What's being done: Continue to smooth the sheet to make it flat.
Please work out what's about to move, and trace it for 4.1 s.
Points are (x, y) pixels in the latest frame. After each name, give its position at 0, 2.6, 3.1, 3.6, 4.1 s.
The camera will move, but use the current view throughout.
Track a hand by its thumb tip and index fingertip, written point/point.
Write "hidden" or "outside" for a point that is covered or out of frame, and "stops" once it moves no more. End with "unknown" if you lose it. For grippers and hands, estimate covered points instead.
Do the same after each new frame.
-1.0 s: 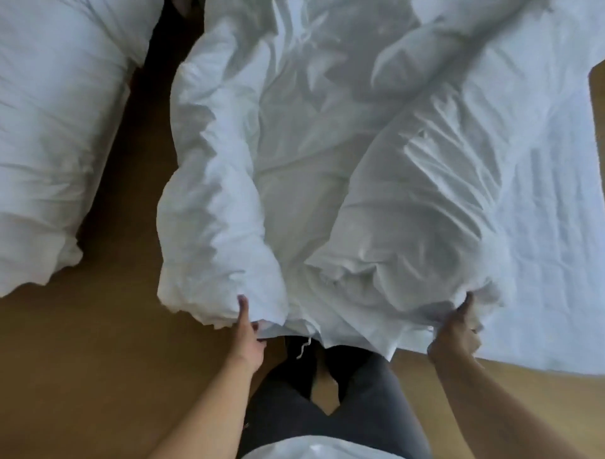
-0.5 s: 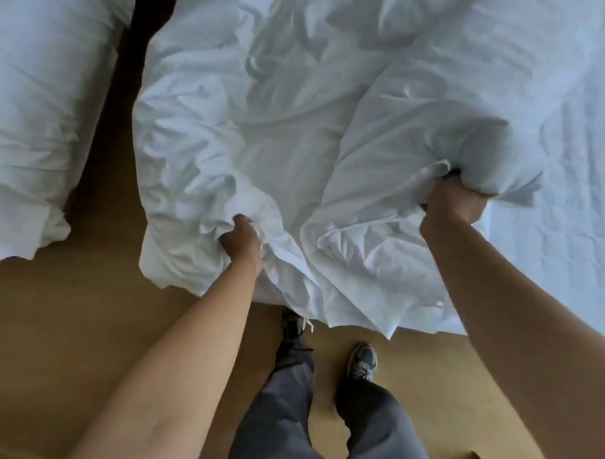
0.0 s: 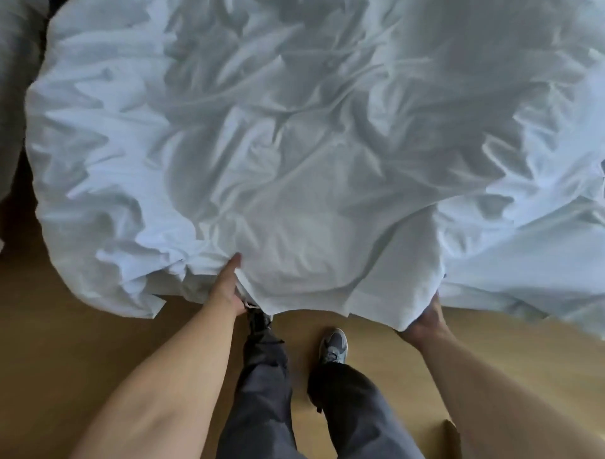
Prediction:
white duvet in its cover sheet: (321, 123) hidden hidden outside outside

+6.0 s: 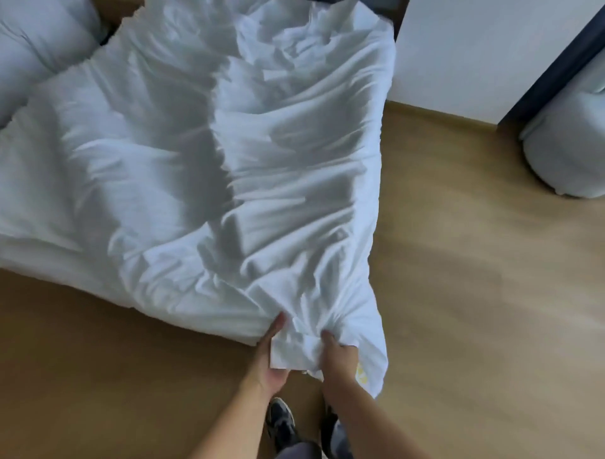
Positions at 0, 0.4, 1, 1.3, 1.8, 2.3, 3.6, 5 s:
white duvet in its cover sheet: (217, 142) (218, 166) (273, 165) (285, 169) (291, 152) (297, 72) (272, 25) (233, 47)
left hand: (286, 316)/(302, 319) (273, 332)/(242, 343) (315, 258)/(311, 247) (346, 272)/(321, 248) (368, 199)/(346, 206) (345, 99)/(318, 105) (294, 21)/(291, 36) (263, 34)/(246, 49)
right hand: (321, 333)/(320, 340) (330, 312)/(340, 326) (364, 187)/(360, 205) (393, 234)/(399, 243) (380, 183)/(384, 181) (349, 94)/(346, 81) (316, 16)/(313, 14) (264, 29)/(264, 29)

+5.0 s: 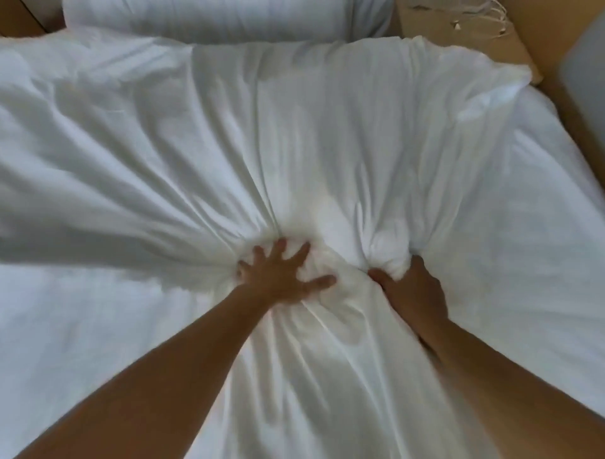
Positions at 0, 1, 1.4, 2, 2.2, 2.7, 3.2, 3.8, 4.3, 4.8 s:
white duvet in its cover sheet: (217, 218) (264, 142) (257, 139) (277, 159) (253, 146) (281, 167) (227, 225) (33, 337) outside outside
left hand: (332, 272)/(307, 240) (311, 125)/(282, 112) (305, 125)/(280, 108) (297, 122)/(279, 103) (298, 121)/(278, 102) (305, 117)/(285, 103) (307, 229)/(280, 198) outside outside outside
right hand: (373, 267)/(406, 262) (331, 129)/(351, 134) (311, 94)/(331, 78) (348, 107)/(361, 94) (294, 118)/(310, 95) (354, 166)/(388, 157) (327, 163)/(351, 157) (217, 424)/(276, 384) outside outside

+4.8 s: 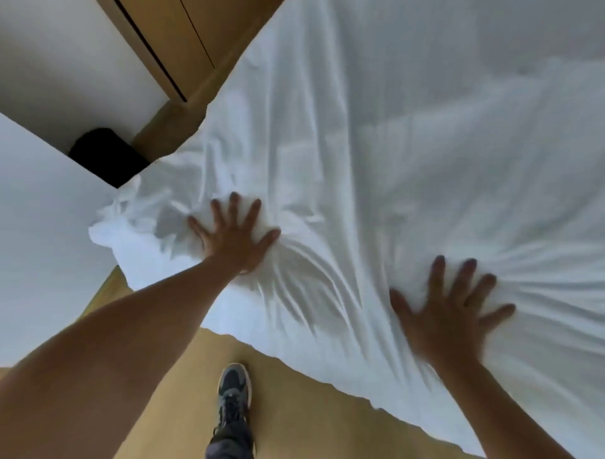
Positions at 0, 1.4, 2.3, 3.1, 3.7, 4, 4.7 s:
white duvet in its cover sheet: (435, 151) (212, 223) (142, 176) (223, 205) (234, 204) (269, 165) (362, 13)
left hand: (276, 227)/(254, 198) (139, 230)/(145, 245) (98, 281)/(103, 274) (135, 286)/(141, 288) (150, 244)/(157, 256) (157, 250)/(163, 258) (207, 126)/(218, 138)
right hand: (399, 290)/(448, 265) (69, 257)/(115, 268) (131, 257)/(132, 262) (134, 273)/(116, 278) (145, 257)/(175, 241) (145, 249)/(176, 230) (254, 71)/(291, 60)

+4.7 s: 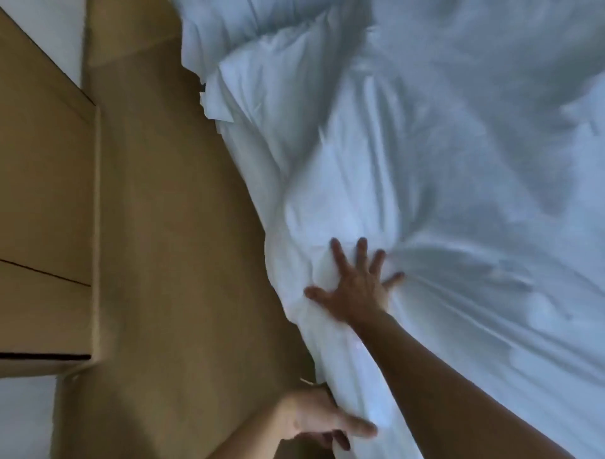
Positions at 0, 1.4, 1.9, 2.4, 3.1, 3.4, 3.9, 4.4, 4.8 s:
white duvet in its cover sheet: (463, 161) (303, 30) (285, 23) (331, 32) (418, 7) (444, 7) outside outside outside
left hand: (374, 428)/(360, 412) (229, 61)/(235, 74) (207, 56)/(215, 72) (253, 53)/(255, 80) (340, 25)/(338, 53) (393, 26)/(384, 40) outside/(447, 3) outside outside
right hand: (307, 287)/(337, 240) (196, 59)/(208, 87) (187, 66)/(193, 90) (241, 45)/(250, 66) (346, 15)/(353, 46) outside/(407, 19) outside outside outside

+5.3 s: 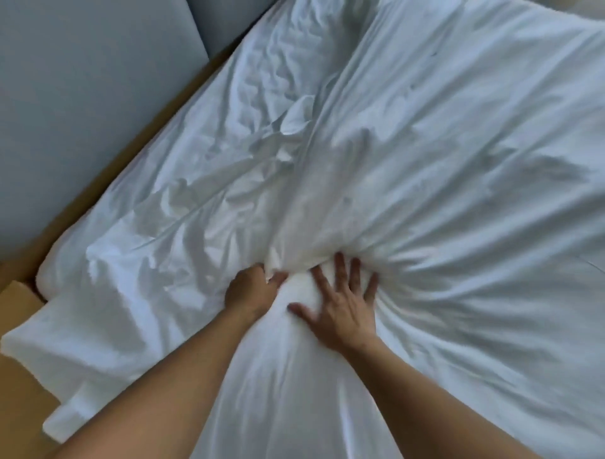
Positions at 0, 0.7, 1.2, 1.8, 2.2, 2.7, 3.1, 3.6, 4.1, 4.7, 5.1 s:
white duvet in its cover sheet: (444, 218) (522, 181) (579, 191) (600, 213) (513, 195) (460, 190) (461, 202) (473, 228) (528, 279) (476, 321) (390, 270)
left hand: (285, 270)/(263, 270) (443, 182)/(418, 148) (522, 180)/(512, 156) (526, 209)/(505, 177) (368, 191)/(324, 195) (333, 194)/(319, 189) (312, 271)/(290, 254) (269, 331)/(267, 314) (168, 347)/(172, 321) outside outside/(171, 409)
right hand: (291, 302)/(316, 259) (519, 190)/(564, 177) outside outside (551, 264)/(588, 262) (332, 231)/(376, 221) (315, 263)/(359, 235) (306, 264)/(345, 245) (283, 273)/(333, 259) (233, 426)/(176, 355) (191, 391)/(212, 363)

